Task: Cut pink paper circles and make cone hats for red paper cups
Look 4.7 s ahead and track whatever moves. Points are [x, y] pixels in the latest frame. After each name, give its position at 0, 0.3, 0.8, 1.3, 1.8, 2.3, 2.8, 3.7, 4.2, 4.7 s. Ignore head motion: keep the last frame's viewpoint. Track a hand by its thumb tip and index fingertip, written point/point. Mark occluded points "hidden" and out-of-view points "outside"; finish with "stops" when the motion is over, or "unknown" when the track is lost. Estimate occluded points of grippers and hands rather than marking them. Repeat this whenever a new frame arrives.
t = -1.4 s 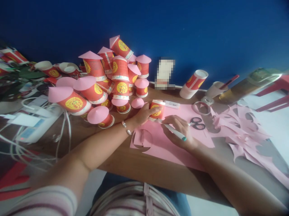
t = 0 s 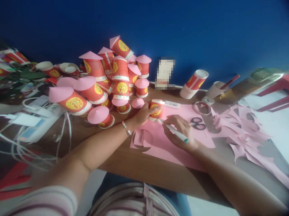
white marker with teal end: [177, 133] [175, 134] [174, 133] [176, 136] [174, 139] [173, 138] [174, 139] [172, 140] [174, 138] [174, 135]
left hand: [161, 106]/[160, 107] [162, 106]/[160, 107] [162, 108]/[160, 109] [162, 109]/[160, 109] [159, 103]/[160, 104] [158, 102]/[160, 101] [160, 104]/[159, 105] [160, 104]/[161, 104] stops
right hand: [165, 124]/[164, 126] [164, 126]/[162, 127] [164, 125]/[161, 126] [164, 126]/[162, 128] [162, 129]/[160, 130] [161, 130]/[159, 132] [161, 131]/[159, 132] [161, 131]/[159, 133] [161, 129]/[159, 130] [162, 127]/[161, 128]

